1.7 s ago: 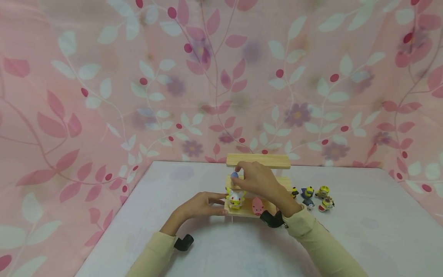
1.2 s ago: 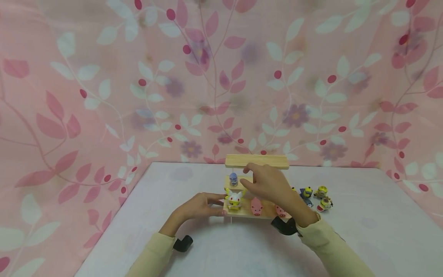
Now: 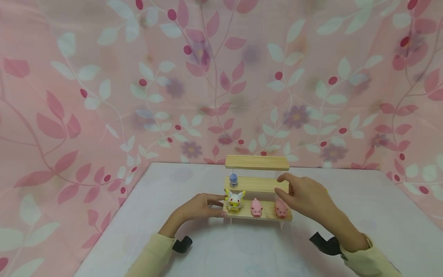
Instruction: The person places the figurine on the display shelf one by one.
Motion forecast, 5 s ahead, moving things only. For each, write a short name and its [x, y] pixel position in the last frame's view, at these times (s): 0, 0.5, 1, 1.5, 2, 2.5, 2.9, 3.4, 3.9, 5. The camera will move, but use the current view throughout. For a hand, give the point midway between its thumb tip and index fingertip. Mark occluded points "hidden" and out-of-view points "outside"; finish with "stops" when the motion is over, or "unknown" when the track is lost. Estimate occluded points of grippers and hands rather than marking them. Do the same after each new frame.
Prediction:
dark gray hooded figurine: [306, 206] [306, 206] [306, 206] [306, 206] [306, 206] [306, 206] [307, 205] [310, 201] [310, 195] [287, 181]
right hand: [277, 189] [291, 193] [302, 199] [305, 203] [308, 205] [307, 208] [308, 208] [310, 205] [310, 199] [286, 185]

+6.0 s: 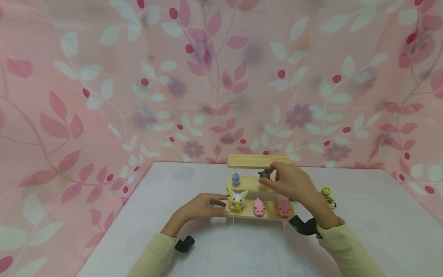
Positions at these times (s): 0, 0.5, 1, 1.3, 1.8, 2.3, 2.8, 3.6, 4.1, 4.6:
right hand: [264, 179] [258, 182] [256, 182] [257, 181] [264, 183] [274, 185] [286, 188] [302, 196] [311, 201] [319, 204]

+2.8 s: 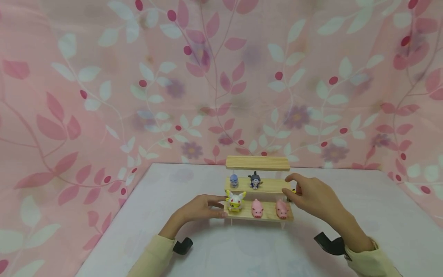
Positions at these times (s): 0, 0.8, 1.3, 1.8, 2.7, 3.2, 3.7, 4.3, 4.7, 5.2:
yellow figurine with watermelon slice: hidden hidden hidden [323, 204] [325, 206] [325, 206] [326, 206] [323, 199] [317, 193] [304, 185]
right hand: [284, 189] [300, 197] [309, 202] [317, 205] [326, 204] [328, 206] [328, 207] [324, 201] [318, 194] [304, 183]

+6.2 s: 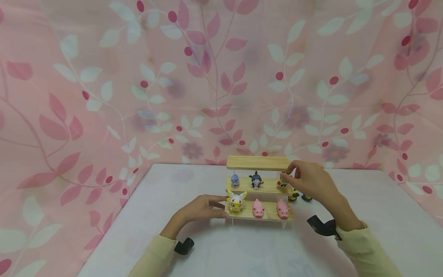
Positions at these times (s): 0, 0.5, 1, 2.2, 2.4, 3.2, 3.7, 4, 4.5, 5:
right hand: [284, 178] [280, 179] [282, 180] [296, 189] [298, 190] [294, 194] [294, 195] [294, 196] stops

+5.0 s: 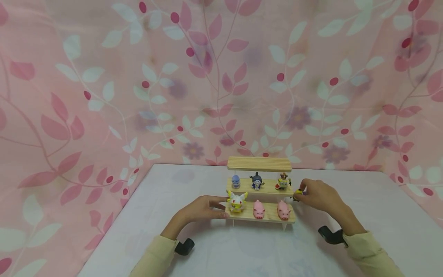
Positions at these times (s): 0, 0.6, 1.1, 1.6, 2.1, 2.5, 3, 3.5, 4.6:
yellow and black minion figurine: [297, 195] [305, 189] [305, 182] [297, 173] [280, 163] [267, 158] [250, 153] [239, 154] [235, 158]
right hand: [298, 197] [306, 191] [305, 183] [297, 175] [281, 165] [267, 161] [249, 155] [237, 154] [235, 155]

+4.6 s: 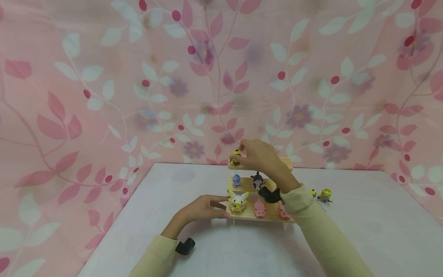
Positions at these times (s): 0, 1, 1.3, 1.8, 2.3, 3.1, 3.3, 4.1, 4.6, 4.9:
right hand: [236, 155] [254, 166] [262, 170] [274, 177] [284, 180] [303, 183] [305, 185] [312, 192] stops

